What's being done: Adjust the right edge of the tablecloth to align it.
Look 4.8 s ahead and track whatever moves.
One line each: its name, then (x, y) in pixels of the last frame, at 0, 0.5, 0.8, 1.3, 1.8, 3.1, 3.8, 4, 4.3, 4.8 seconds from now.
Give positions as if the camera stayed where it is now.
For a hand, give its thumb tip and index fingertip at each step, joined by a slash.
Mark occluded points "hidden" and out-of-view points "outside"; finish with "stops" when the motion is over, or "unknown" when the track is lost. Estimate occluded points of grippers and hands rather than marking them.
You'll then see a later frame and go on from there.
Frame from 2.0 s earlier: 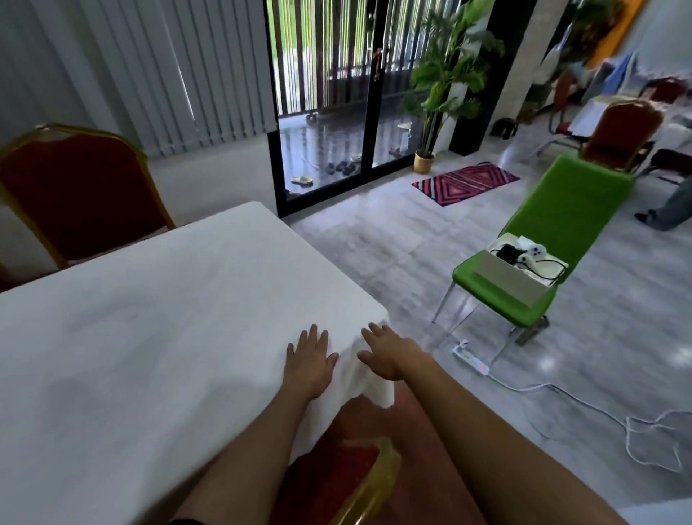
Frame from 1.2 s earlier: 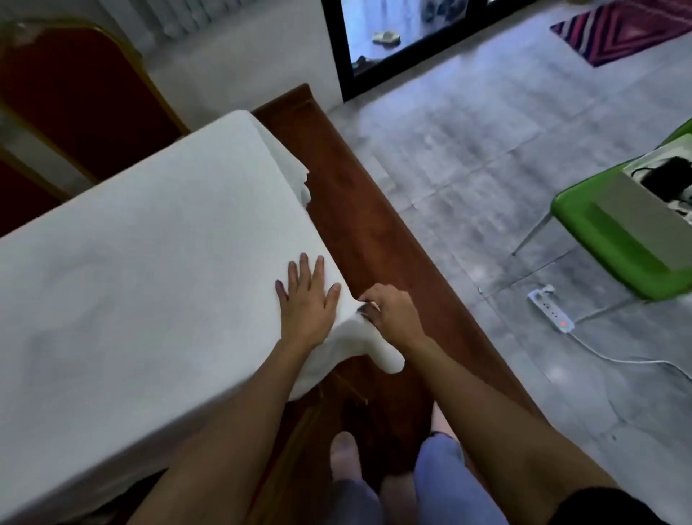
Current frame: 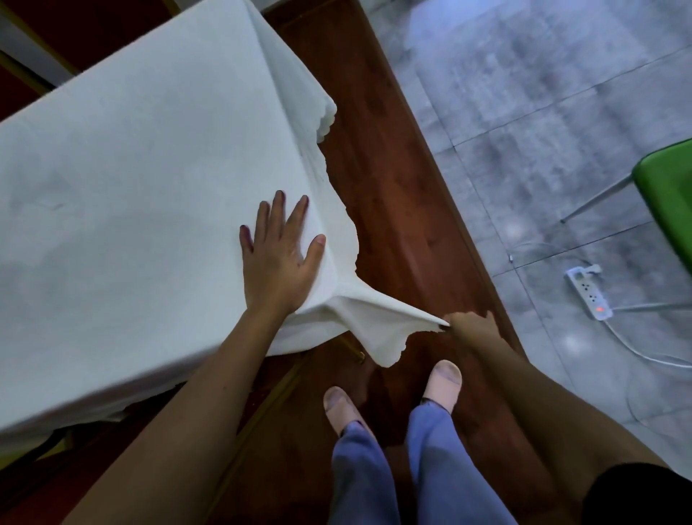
white tablecloth: (86, 238) (68, 236) (79, 236) (71, 234) (5, 225) (69, 97) (75, 82) (71, 93) (66, 110) (13, 178)
left hand: (318, 236)/(300, 196) (317, 234)/(300, 197) (317, 236)/(301, 199) (302, 232)/(269, 197) (265, 192)/(254, 164) outside outside outside (238, 6)/(217, 1) (243, 85)/(229, 78)
right hand: (449, 327)/(442, 325) (323, 312)/(347, 291) (346, 309)/(345, 304) (429, 300)/(429, 284) (286, 208)/(287, 169) (258, 23)/(261, 27) (272, 19)/(271, 30) (253, 20)/(243, 22) (259, 7)/(253, 12) (265, 93)/(282, 125)

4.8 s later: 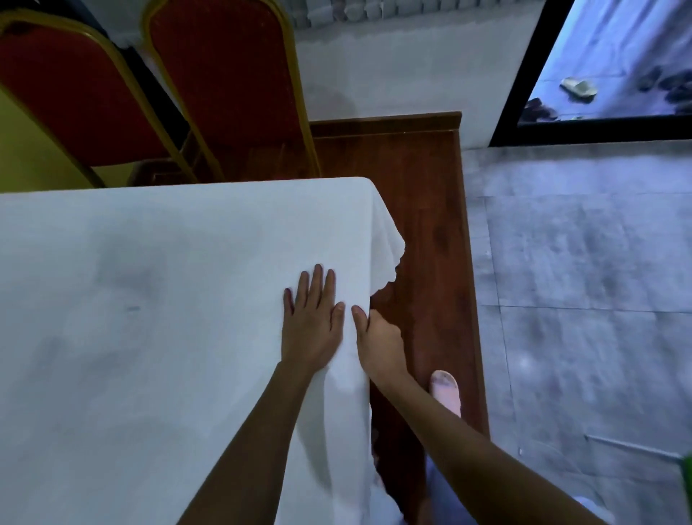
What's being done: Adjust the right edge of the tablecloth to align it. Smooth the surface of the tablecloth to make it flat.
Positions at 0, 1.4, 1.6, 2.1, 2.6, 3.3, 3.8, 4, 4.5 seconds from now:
white tablecloth: (97, 341) outside outside (14, 353) (9, 361) outside outside (2, 344) (32, 330)
left hand: (341, 301)/(329, 271) (181, 429)/(173, 389) (134, 389)/(126, 353) (69, 402)/(82, 364) (84, 406)/(80, 371) outside outside outside (73, 328)/(84, 295)
right hand: (357, 305)/(358, 327) (221, 408)/(233, 363) (161, 387)/(178, 347) (120, 385)/(138, 347) (302, 435)/(342, 414) outside outside (64, 369)/(97, 340) (157, 416)/(192, 394)

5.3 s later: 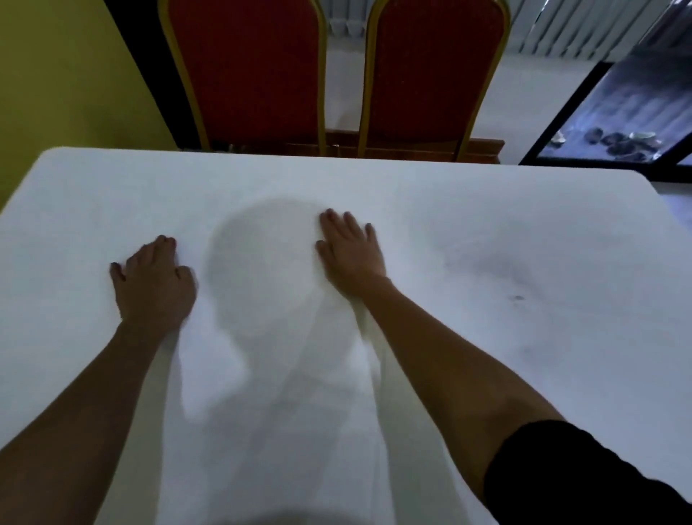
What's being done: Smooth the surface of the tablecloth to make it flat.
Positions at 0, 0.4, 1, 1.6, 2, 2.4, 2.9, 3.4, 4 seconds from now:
white tablecloth: (362, 319) (375, 321) (384, 309) (385, 328) (405, 331) (406, 339) (391, 345) (354, 390) (364, 439)
left hand: (177, 270)/(165, 249) (446, 249)/(444, 225) (298, 193)/(285, 175) (204, 307)/(181, 288) (504, 453)/(477, 403) (378, 470)/(351, 411) outside (175, 523)/(163, 451) (167, 478)/(143, 395)
right hand: (321, 241)/(324, 214) (510, 248)/(524, 231) (517, 249)/(533, 232) (330, 386)/(334, 338) (565, 419)/(579, 382) (599, 438)/(613, 401) (371, 448)/(405, 404) outside/(239, 476) (402, 493)/(399, 442)

